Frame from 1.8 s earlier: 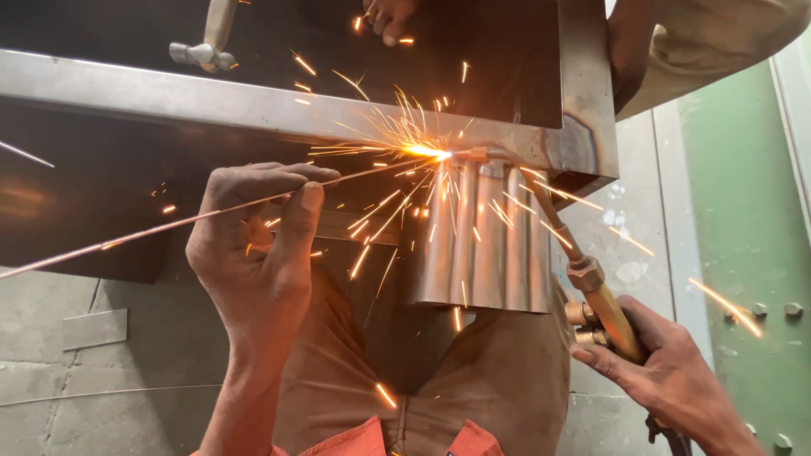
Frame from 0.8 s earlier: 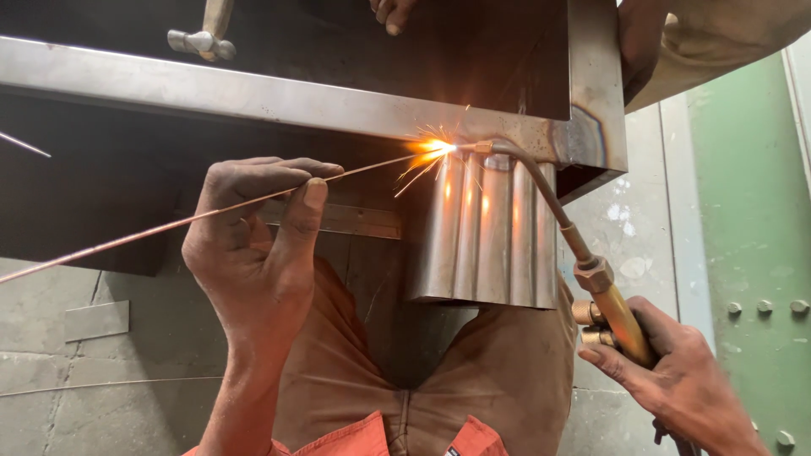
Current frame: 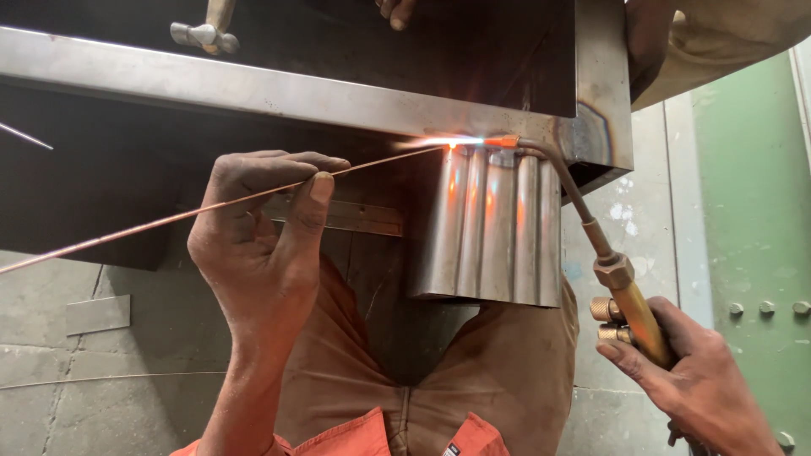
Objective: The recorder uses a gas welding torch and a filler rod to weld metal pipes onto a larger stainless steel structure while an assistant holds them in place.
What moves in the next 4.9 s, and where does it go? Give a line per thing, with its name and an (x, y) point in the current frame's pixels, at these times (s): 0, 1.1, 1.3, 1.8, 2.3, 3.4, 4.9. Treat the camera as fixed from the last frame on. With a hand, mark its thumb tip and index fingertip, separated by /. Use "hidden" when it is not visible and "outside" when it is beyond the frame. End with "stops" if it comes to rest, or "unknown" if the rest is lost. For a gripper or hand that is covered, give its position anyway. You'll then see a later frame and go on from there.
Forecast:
brass gas welding torch: (613, 270) (594, 268) (596, 271) (593, 270) (591, 268) (592, 269) (600, 271)
thin copper-colored filler rod: (223, 205) (244, 232) (247, 220) (236, 211) stops
left hand: (322, 180)/(306, 182) (365, 188)/(354, 189) (354, 186)/(346, 190) (320, 190)/(320, 184) (321, 194)/(321, 184) (317, 193)/(316, 183) (323, 196)/(324, 184)
right hand: (603, 344)/(616, 323) (582, 336)/(628, 336) (585, 337)/(626, 337) (581, 337)/(616, 329) (579, 334)/(612, 326) (581, 336)/(607, 325) (590, 342)/(608, 323)

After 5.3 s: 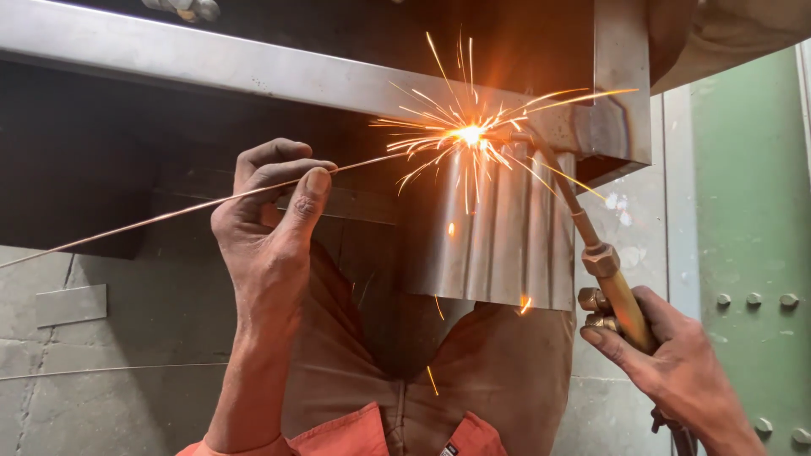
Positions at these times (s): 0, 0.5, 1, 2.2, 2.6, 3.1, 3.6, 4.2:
left hand: (323, 178)/(324, 167) (325, 173)/(328, 165) (326, 178)/(331, 170) (327, 178)/(333, 168) (331, 180)/(334, 170) (332, 176)/(335, 165) (341, 177)/(346, 167) (339, 176)/(344, 165)
right hand: (585, 329)/(616, 322) (590, 329)/(604, 306) (594, 333)/(604, 308) (596, 334)/(606, 306) (592, 331)/(608, 311) (590, 329)/(618, 324) (593, 327)/(610, 303) (589, 325)/(612, 305)

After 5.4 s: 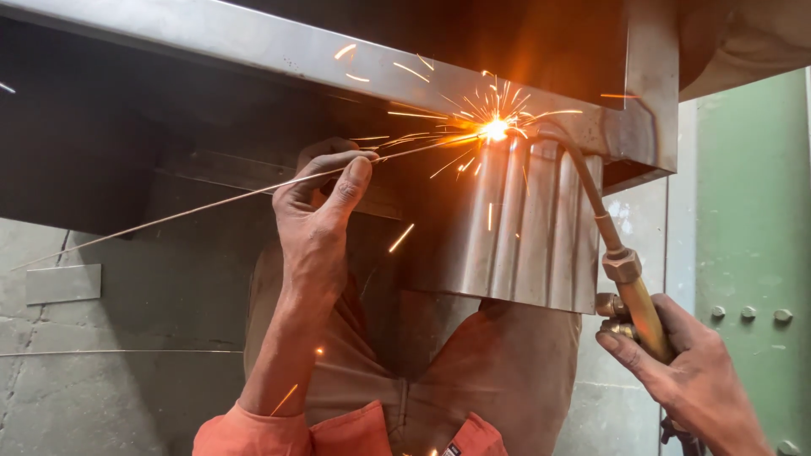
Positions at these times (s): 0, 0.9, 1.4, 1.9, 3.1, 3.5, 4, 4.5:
brass gas welding torch: (621, 265) (622, 259) (620, 265) (615, 267) (602, 269) (596, 268) stops
thin copper-colored filler rod: (243, 196) (247, 193) (248, 195) (248, 200) (426, 280) (430, 276) (420, 273) (419, 269)
left hand: (364, 169)/(369, 157) (364, 163)/(369, 151) (368, 167)/(371, 158) (363, 169)/(368, 161) (470, 213)/(467, 207) (473, 210)/(470, 204) (459, 213)/(458, 209) (461, 210)/(459, 203)
right hand: (598, 332)/(613, 310) (601, 333)/(615, 308) (600, 333)/(625, 327) (596, 335)/(629, 338) (591, 333)/(602, 319) (585, 331)/(593, 315) stops

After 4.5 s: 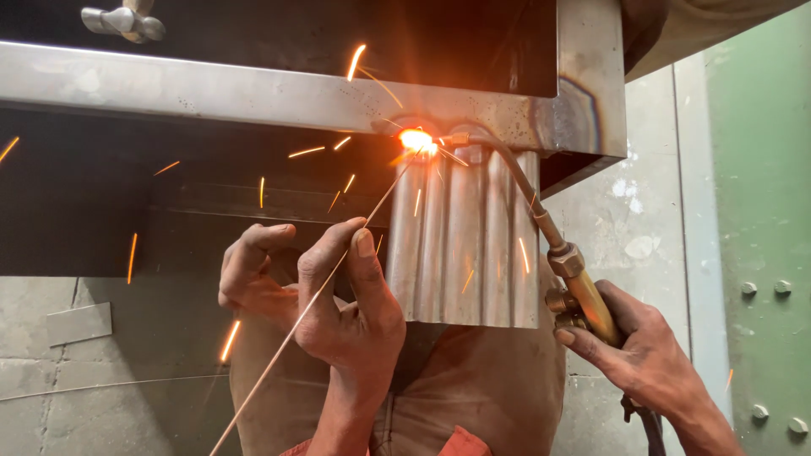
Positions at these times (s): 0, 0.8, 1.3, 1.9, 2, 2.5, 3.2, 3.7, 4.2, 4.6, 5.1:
brass gas welding torch: (565, 260) (567, 260) (564, 259) (708, 311) (707, 301) (622, 300) (611, 302) (605, 307) (609, 306) (600, 302) (598, 303)
thin copper-colored filler rod: (314, 300) (320, 299) (315, 302) (345, 315) (377, 328) (397, 304) (402, 277) (413, 284) (386, 288) (375, 281) (377, 283)
left hand: (360, 232)/(354, 227) (341, 249)/(339, 242) (337, 250)/(333, 242) (337, 338)/(355, 307) (392, 311)/(334, 303) (467, 248)/(454, 242) (451, 241)/(433, 231) (472, 242)/(458, 231) (465, 236)/(446, 226) (452, 229)/(432, 229) (456, 232)/(435, 229)
right hand: (556, 329)/(573, 317) (561, 331)/(565, 306) (559, 329)/(579, 317) (681, 361)/(670, 339) (669, 359)/(671, 333) (602, 366)/(617, 339) (590, 357)/(614, 346) (580, 354)/(611, 345) (585, 361)/(598, 337) (582, 358)/(598, 339) (580, 359)/(592, 335)

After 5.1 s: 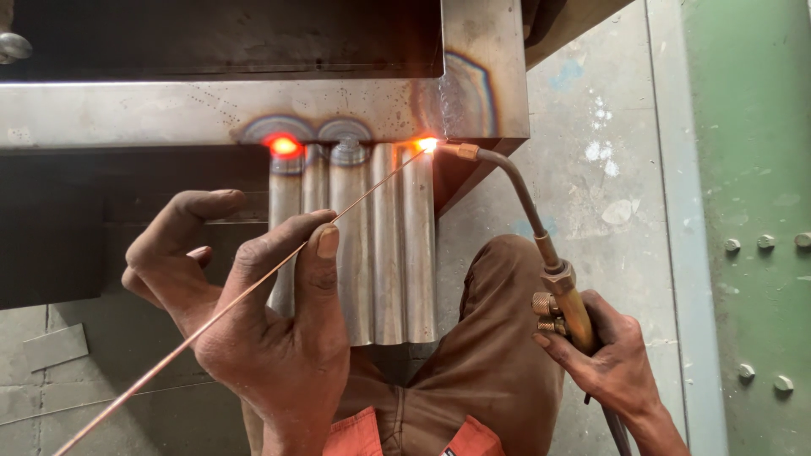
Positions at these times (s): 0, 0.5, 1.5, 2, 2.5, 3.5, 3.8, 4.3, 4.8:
thin copper-colored filler rod: (243, 295) (236, 297) (256, 295) (271, 293) (274, 297) (284, 302) (292, 303) stops
left hand: (336, 229)/(320, 226) (337, 225)/(322, 223) (350, 227)/(328, 215) (356, 226)/(328, 213) (357, 229)/(340, 213) (372, 232)/(347, 212) (373, 235)/(355, 216) (381, 232)/(358, 215) (384, 235)/(358, 218)
right hand: (540, 336)/(553, 310) (539, 335)/(552, 311) (538, 336)/(547, 314) (541, 336)/(549, 312) (538, 335)/(552, 317) (545, 335)/(562, 322) (546, 333)/(566, 321) (543, 337)/(555, 316) (544, 338)/(552, 307)

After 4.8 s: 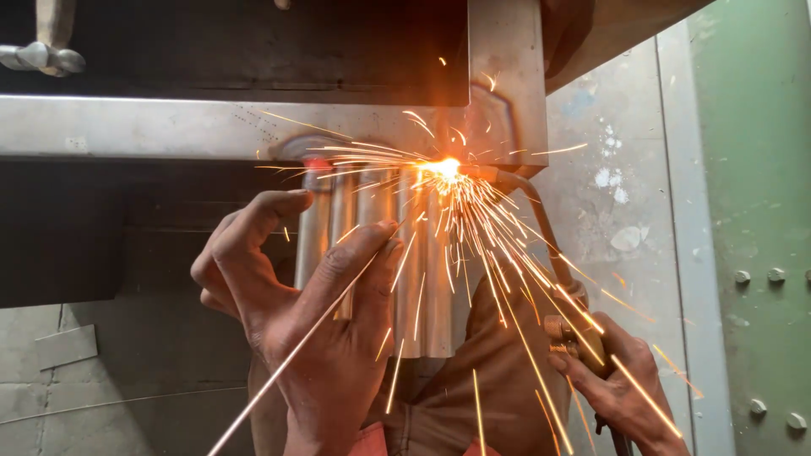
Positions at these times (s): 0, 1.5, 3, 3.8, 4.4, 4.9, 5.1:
brass gas welding torch: (570, 298) (592, 293) stops
thin copper-colored filler rod: (324, 317) (313, 306) (293, 313) (301, 315) (294, 316) stops
left hand: (411, 250)/(388, 233) (361, 261)/(348, 258) (360, 251)/(346, 247) (371, 250)/(355, 242) (367, 249)/(351, 237) (375, 251)/(357, 236) (370, 249)/(357, 238)
right hand: (554, 356)/(562, 326) (570, 351)/(582, 335) (576, 353)/(586, 322) (579, 353)/(589, 325) (575, 354)/(583, 314) (579, 353)/(584, 322) (578, 353)/(582, 323)

